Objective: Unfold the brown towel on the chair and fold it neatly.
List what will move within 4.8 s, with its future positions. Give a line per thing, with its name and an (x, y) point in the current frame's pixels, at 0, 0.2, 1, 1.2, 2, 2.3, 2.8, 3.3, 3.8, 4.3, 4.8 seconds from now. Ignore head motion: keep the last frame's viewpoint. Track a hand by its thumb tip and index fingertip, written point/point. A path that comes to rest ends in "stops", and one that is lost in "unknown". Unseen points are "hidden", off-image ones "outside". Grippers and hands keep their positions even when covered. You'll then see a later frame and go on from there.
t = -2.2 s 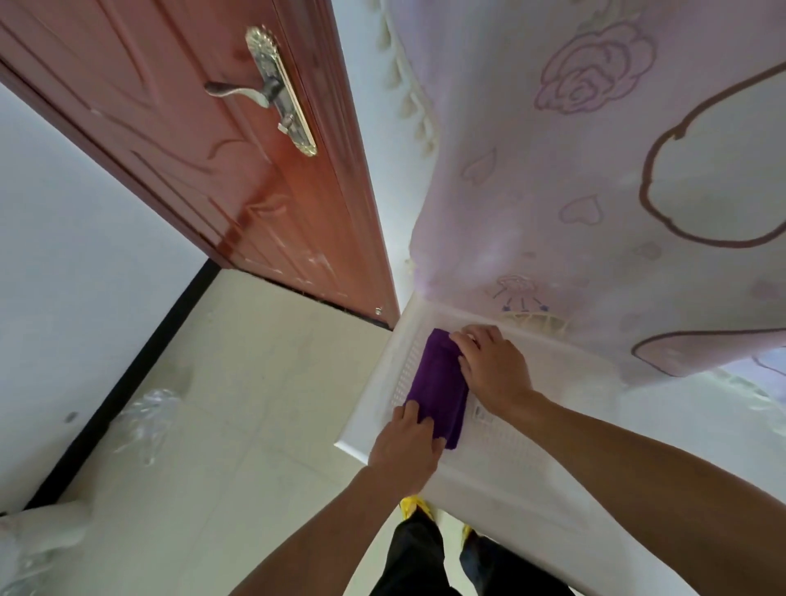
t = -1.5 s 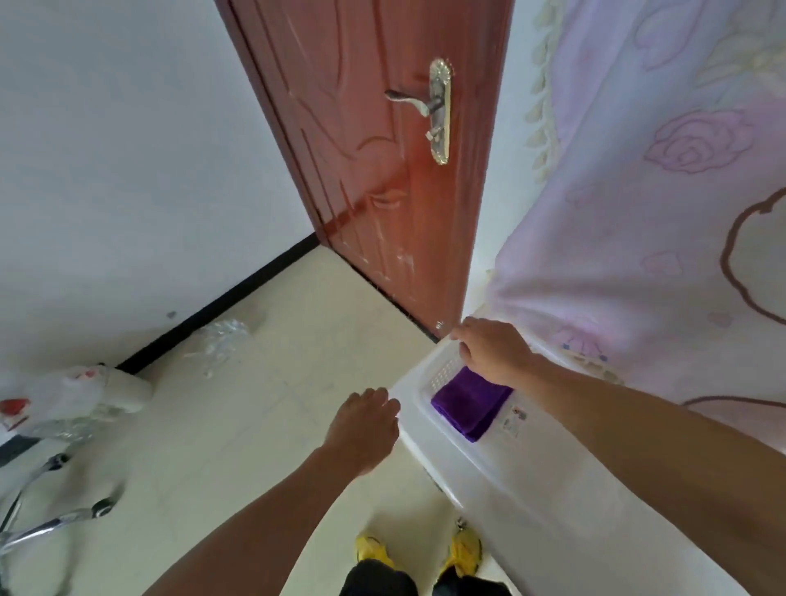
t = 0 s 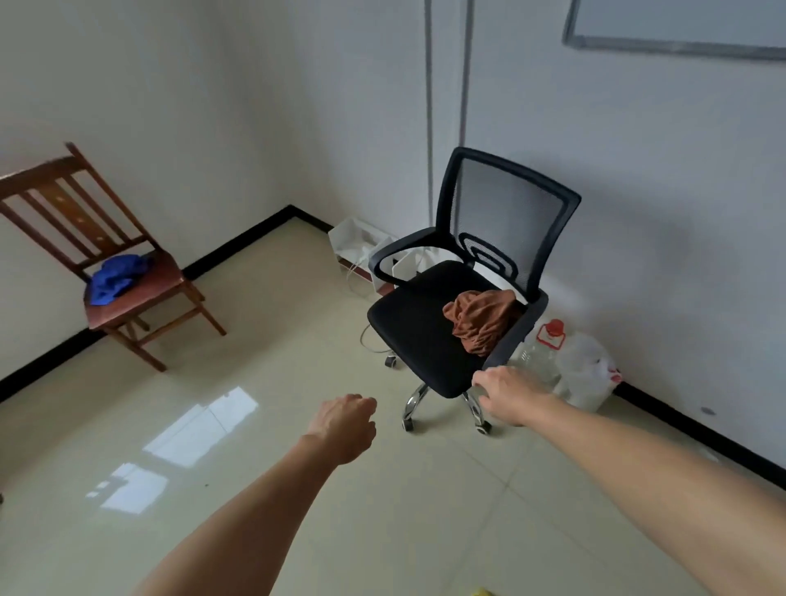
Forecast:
brown towel: (480, 320) (480, 320) (472, 308) (474, 318) (451, 342) (433, 338) (438, 342) (434, 342) (432, 354) (428, 356) (433, 347)
left hand: (371, 415)/(367, 410) (358, 362)/(355, 360) (409, 271)/(409, 276) (427, 274)/(427, 279) (436, 268)/(435, 274) (426, 266)/(419, 268) (425, 276)/(425, 275) (428, 287)/(431, 293) (434, 288)/(431, 292) (422, 295)/(420, 294) (440, 278)/(436, 279)
right hand: (484, 389)/(476, 382) (449, 340)/(442, 332) (472, 293)/(475, 295) (482, 292)/(486, 295) (468, 331)/(464, 332) (464, 322)/(473, 322) (455, 334)/(456, 335) (441, 304)/(449, 307) (436, 336)/(443, 341) (456, 299)/(455, 303) (478, 305)/(486, 316)

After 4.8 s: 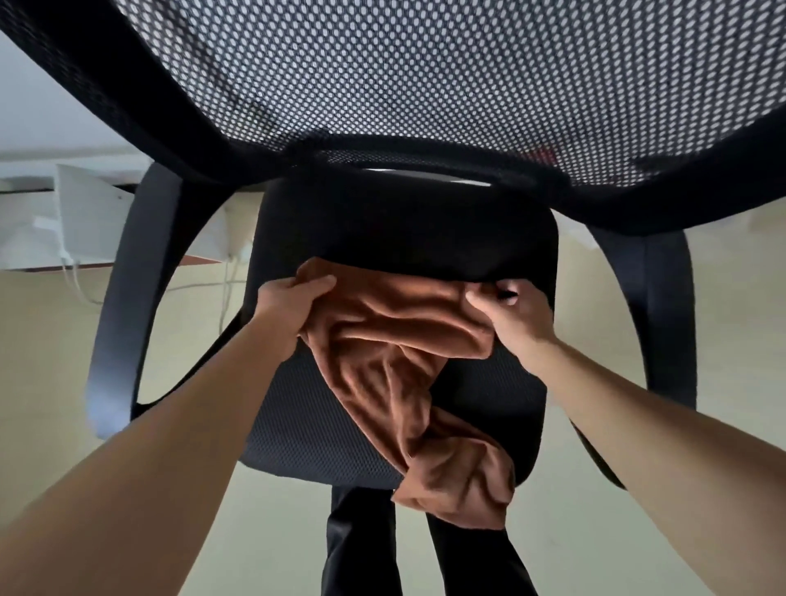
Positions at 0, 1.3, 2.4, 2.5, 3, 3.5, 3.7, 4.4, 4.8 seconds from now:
brown towel: (403, 375) (406, 337) (410, 356) (409, 356) (397, 346) (392, 352) (395, 365) (399, 366) (403, 348)
left hand: (335, 280)/(324, 283) (275, 220)/(279, 226) (360, 352)/(346, 364) (351, 348)/(339, 370) (337, 415)/(338, 418) (305, 385)/(301, 418) (265, 394)/(271, 417) (336, 248)/(321, 242) (308, 196)/(294, 194)
right hand: (470, 291)/(491, 293) (501, 245)/(514, 253) (478, 348)/(478, 354) (501, 349)/(485, 359) (400, 407)/(406, 399) (426, 398)/(424, 404) (505, 424)/(506, 421) (486, 274)/(501, 272) (529, 237)/(549, 249)

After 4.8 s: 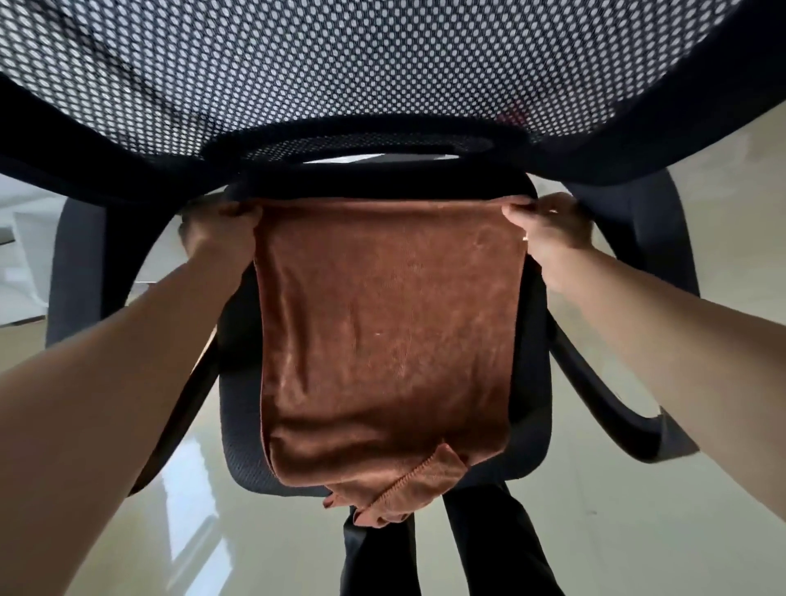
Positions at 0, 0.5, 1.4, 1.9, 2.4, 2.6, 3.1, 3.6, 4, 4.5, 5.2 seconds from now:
brown towel: (388, 344) (387, 339) (380, 343) (381, 351) (378, 322) (373, 322) (381, 374) (378, 472) (370, 562) outside outside
left hand: (258, 201)/(245, 201) (313, 235)/(303, 208) (311, 474)/(308, 499) (326, 401)/(325, 411) (350, 435)/(301, 400) (328, 424)/(314, 418) (266, 537)/(290, 518) outside outside outside outside
right hand: (503, 203)/(526, 212) (464, 245)/(462, 212) (465, 485)/(479, 443) (490, 399)/(489, 408) (438, 356)/(466, 301) (424, 328)/(437, 306) (526, 526)/(508, 499) outside outside outside outside

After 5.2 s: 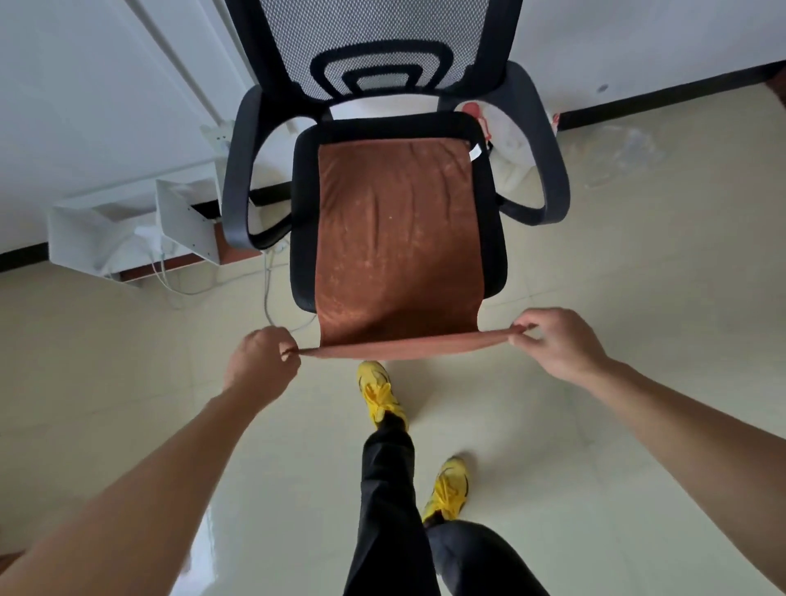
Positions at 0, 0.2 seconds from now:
left hand: (289, 352)/(293, 347) (289, 299)/(286, 302)
right hand: (515, 337)/(512, 336) (511, 291)/(513, 288)

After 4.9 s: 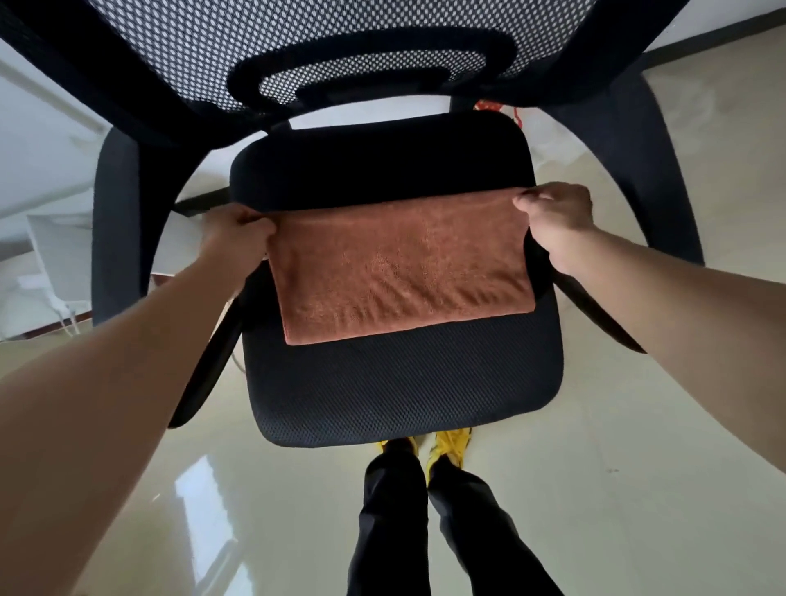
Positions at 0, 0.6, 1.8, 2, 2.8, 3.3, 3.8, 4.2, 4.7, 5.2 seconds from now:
brown towel: (403, 265) (404, 264) (407, 271) (404, 274) (407, 271) (426, 277) (356, 282) (347, 290) (359, 287) (363, 286)
left hand: (270, 231)/(272, 227) (295, 262)/(274, 266) (333, 294)/(328, 280) (367, 251)/(356, 215) (327, 317)/(317, 281) (332, 326)/(322, 293) (255, 329)/(244, 308) (249, 311)/(245, 291) (338, 286)/(311, 230) (330, 297)/(312, 248)
right hand: (515, 194)/(516, 199) (511, 219)/(521, 231) (470, 270)/(471, 273) (423, 224)/(426, 207) (483, 255)/(509, 255) (516, 245)/(531, 241) (316, 276)/(331, 258) (353, 263)/(349, 258) (431, 197)/(428, 196) (433, 305)/(442, 309)

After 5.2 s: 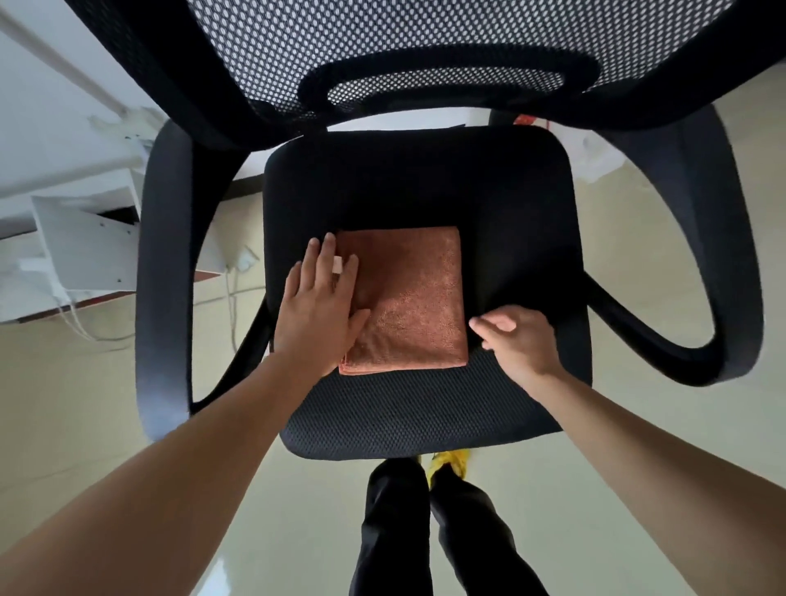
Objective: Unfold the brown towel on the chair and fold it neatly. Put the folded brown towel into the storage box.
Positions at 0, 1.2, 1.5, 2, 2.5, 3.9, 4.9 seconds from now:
brown towel: (400, 299) (418, 316) (426, 325) (420, 354) (556, 454) hidden outside
left hand: (366, 308)/(349, 256) (393, 290)/(392, 268) (382, 293)/(384, 262) (390, 322)/(417, 293) (454, 461)/(491, 443) unknown
right hand: (470, 322)/(477, 326) (441, 378)/(432, 336) (454, 400)/(441, 364) (435, 391)/(460, 359) (606, 495)/(606, 436) unknown

